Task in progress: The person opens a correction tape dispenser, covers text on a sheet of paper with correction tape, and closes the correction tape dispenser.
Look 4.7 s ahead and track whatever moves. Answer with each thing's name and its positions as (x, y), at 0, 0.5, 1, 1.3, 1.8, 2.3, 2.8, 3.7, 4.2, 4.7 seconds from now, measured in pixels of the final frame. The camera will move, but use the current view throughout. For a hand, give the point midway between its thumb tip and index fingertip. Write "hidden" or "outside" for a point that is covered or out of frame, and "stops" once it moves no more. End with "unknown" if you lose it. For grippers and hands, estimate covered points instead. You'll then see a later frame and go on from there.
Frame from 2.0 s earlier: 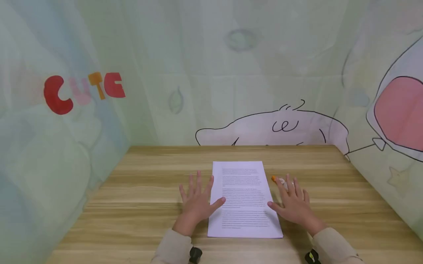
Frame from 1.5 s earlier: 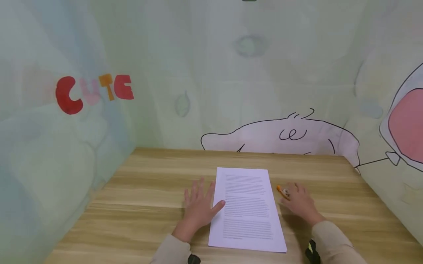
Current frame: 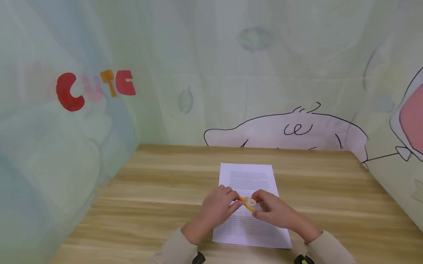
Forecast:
orange and clear correction tape dispenser: (250, 204) (252, 209) (254, 200) (264, 187) (253, 171) (245, 169) stops
left hand: (232, 201) (229, 204) (234, 205) (237, 201) (244, 202) stops
right hand: (243, 206) (243, 207) (244, 197) (254, 185) (245, 168) (238, 167) stops

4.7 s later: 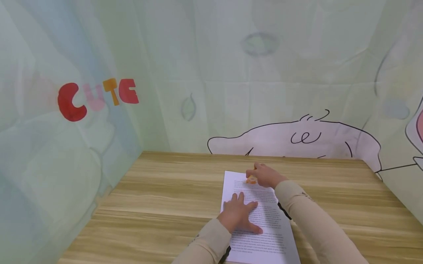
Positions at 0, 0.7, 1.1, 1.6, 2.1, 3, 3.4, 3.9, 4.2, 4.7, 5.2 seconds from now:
orange and clear correction tape dispenser: (252, 179) (256, 180) (258, 182) (267, 180) (268, 180) (265, 183) stops
right hand: (245, 177) (249, 177) (251, 179) (260, 178) (260, 179) (257, 180) stops

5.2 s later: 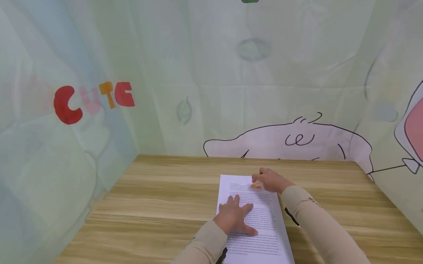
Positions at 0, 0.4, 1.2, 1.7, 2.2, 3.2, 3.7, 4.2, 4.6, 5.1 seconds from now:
orange and clear correction tape dispenser: (257, 184) (258, 185) (259, 184) (261, 184) (263, 184) (268, 184) (271, 185) (274, 185) (281, 182) (282, 185)
right hand: (251, 181) (251, 181) (252, 181) (254, 180) (255, 181) (260, 181) (263, 182) (266, 182) (272, 180) (270, 183)

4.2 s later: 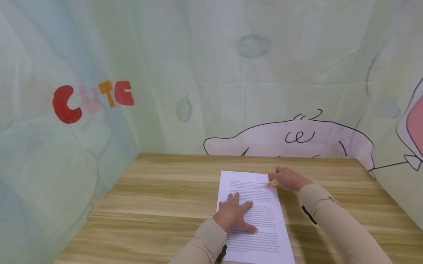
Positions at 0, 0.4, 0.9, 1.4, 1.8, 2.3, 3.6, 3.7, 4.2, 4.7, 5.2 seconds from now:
orange and clear correction tape dispenser: (274, 183) (281, 180) (281, 183) (261, 180) (244, 183) (237, 182) (237, 182) (238, 182) (243, 182) (247, 183) (264, 180)
right hand: (266, 180) (272, 178) (270, 180) (253, 179) (237, 180) (231, 179) (230, 181) (231, 181) (236, 181) (238, 181) (255, 177)

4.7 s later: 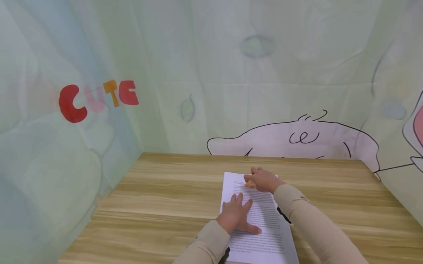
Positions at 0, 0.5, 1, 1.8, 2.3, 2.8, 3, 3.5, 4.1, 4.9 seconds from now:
orange and clear correction tape dispenser: (251, 183) (267, 181) (269, 182) (263, 185) (261, 185) (261, 185) (260, 185) (261, 185) (266, 186) (274, 186)
right hand: (242, 181) (259, 178) (261, 180) (256, 182) (254, 182) (254, 181) (253, 182) (254, 183) (258, 183) (266, 183)

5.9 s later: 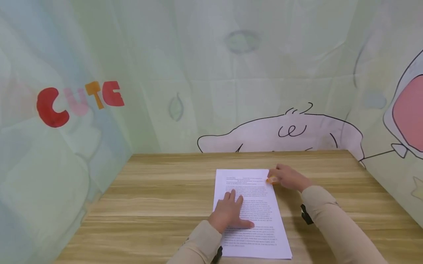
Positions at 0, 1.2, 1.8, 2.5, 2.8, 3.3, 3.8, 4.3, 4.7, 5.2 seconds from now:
orange and clear correction tape dispenser: (273, 180) (264, 183) (247, 180) (237, 181) (237, 181) (236, 182) (236, 182) (239, 182) (243, 182) (247, 182)
left hand: (239, 209) (230, 210) (231, 214) stops
right hand: (265, 177) (257, 180) (239, 178) (231, 179) (230, 179) (229, 180) (229, 181) (232, 181) (235, 181) (238, 182)

